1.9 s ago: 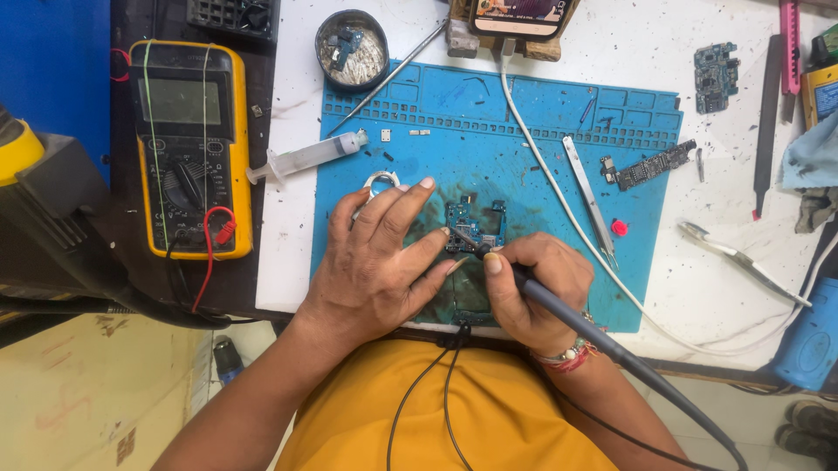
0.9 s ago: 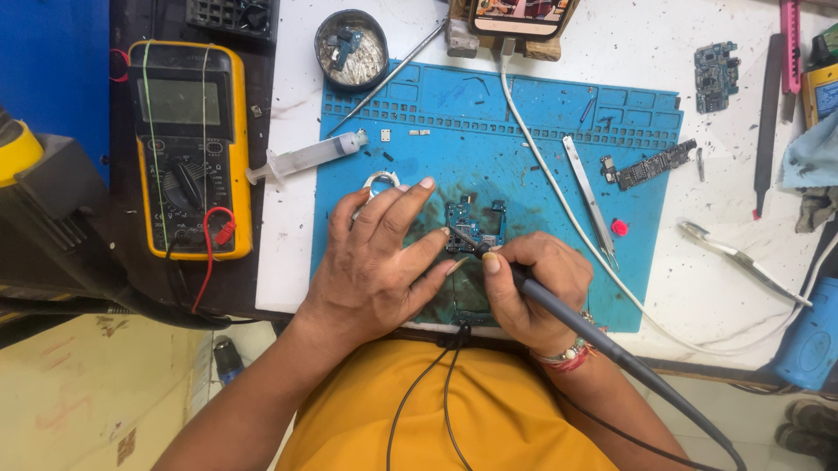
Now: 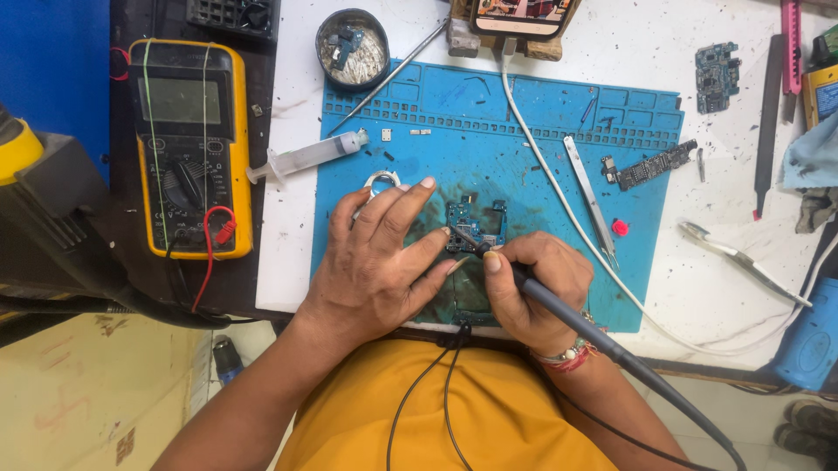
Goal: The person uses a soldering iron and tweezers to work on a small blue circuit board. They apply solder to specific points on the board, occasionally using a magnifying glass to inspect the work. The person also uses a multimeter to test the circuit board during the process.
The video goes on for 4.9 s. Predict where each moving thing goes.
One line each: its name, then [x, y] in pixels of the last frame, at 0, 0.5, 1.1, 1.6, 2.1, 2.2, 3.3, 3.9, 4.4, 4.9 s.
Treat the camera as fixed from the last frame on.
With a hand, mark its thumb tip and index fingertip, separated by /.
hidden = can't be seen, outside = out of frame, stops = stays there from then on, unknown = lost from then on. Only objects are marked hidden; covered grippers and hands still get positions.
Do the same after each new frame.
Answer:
grey soldering iron: [557, 306] [557, 305] [557, 305] [557, 304] [557, 303] [557, 303] [566, 275] [450, 106] hidden hidden
left hand: [453, 269]/[441, 237] [452, 270]/[440, 238] [453, 269]/[440, 237] [453, 269]/[441, 237] [453, 268]/[441, 236] [453, 268]/[441, 236] [446, 264]/[432, 231] [407, 357]/[392, 293] [314, 326]/[318, 309] [288, 350]/[231, 351]
right hand: [490, 249]/[507, 258] [491, 250]/[508, 257] [490, 248]/[507, 256] [490, 248]/[506, 257] [491, 247]/[507, 255] [492, 247]/[508, 256] [516, 220]/[528, 220] [349, 93]/[382, 81] outside outside

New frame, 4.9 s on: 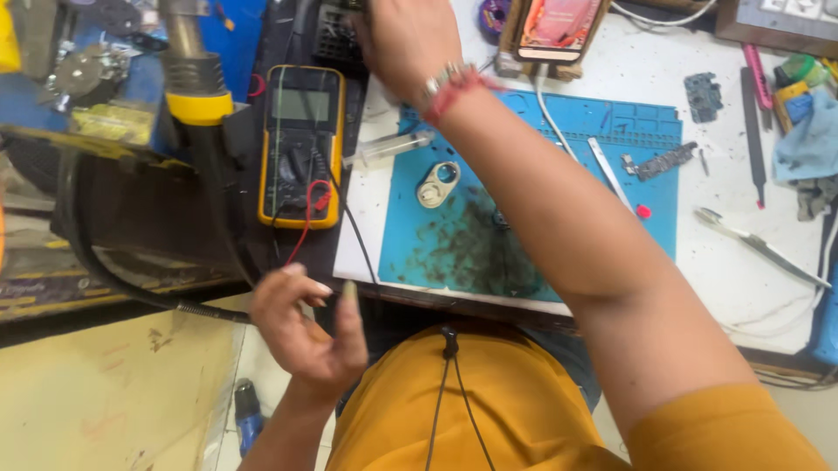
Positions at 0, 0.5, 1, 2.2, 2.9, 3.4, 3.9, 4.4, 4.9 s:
metal tweezers: [608, 177] [608, 177] [595, 183] [555, 55] [547, 47] [546, 36] [562, 76] [602, 139] [586, 179]
blue circuit board with long narrow arm: [499, 218] [499, 218] [504, 205] stops
left hand: [348, 296]/[310, 279] [482, 263]/[476, 241] [528, 282]/[501, 217] [523, 277]/[510, 230] [522, 275]/[507, 231] [523, 274]/[508, 232] [521, 271]/[505, 233] [497, 260]/[505, 227] [505, 251]/[497, 216]
right hand: [357, 33]/[369, 14] [596, 199]/[623, 173] [597, 193]/[608, 173] [551, 65]/[564, 67] [545, 61]/[563, 66] [544, 51]/[563, 58] [544, 64]/[554, 67] [553, 126]/[548, 144] [521, 190]/[519, 177]

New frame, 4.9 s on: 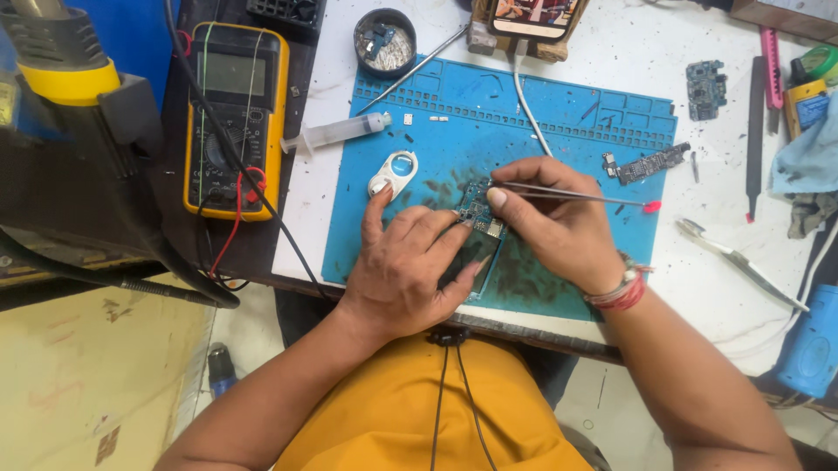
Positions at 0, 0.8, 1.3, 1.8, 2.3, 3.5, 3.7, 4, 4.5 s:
metal tweezers: [566, 194] [545, 210] stops
right hand: [494, 198]/[495, 182] [482, 206]/[492, 199] stops

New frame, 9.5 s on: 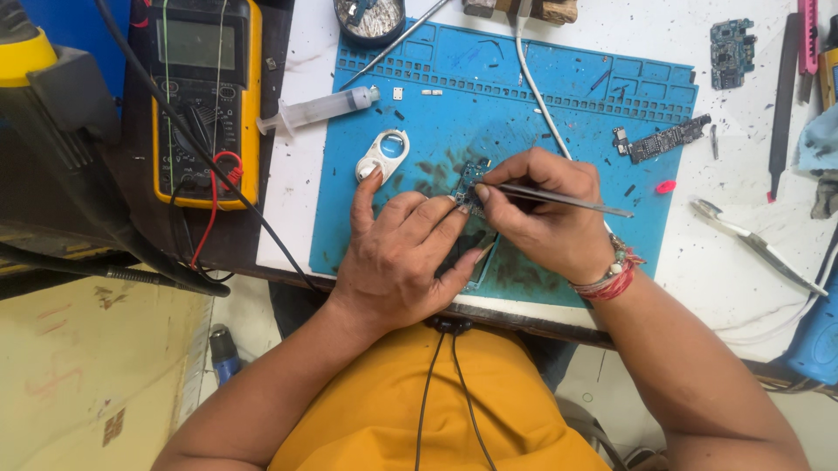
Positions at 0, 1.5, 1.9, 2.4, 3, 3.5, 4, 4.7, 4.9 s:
metal tweezers: [554, 198] [541, 225] [637, 159] [611, 155] [588, 169] [574, 177] stops
blue circuit board with long narrow arm: [470, 192] [475, 198] [475, 198] [493, 175] [478, 163] stops
small white magnifying glass: [382, 154] [382, 154] [382, 154] [375, 155] [373, 110] stops
left hand: [475, 253]/[460, 215] [454, 247]/[449, 237] [477, 249]/[440, 222] [458, 236]/[479, 183] [474, 223]/[474, 174] stops
right hand: [483, 189]/[494, 183] [479, 243]/[487, 230] [549, 149]/[559, 137] [541, 147]/[545, 137] [520, 164]/[531, 153] [508, 166]/[521, 155] stops

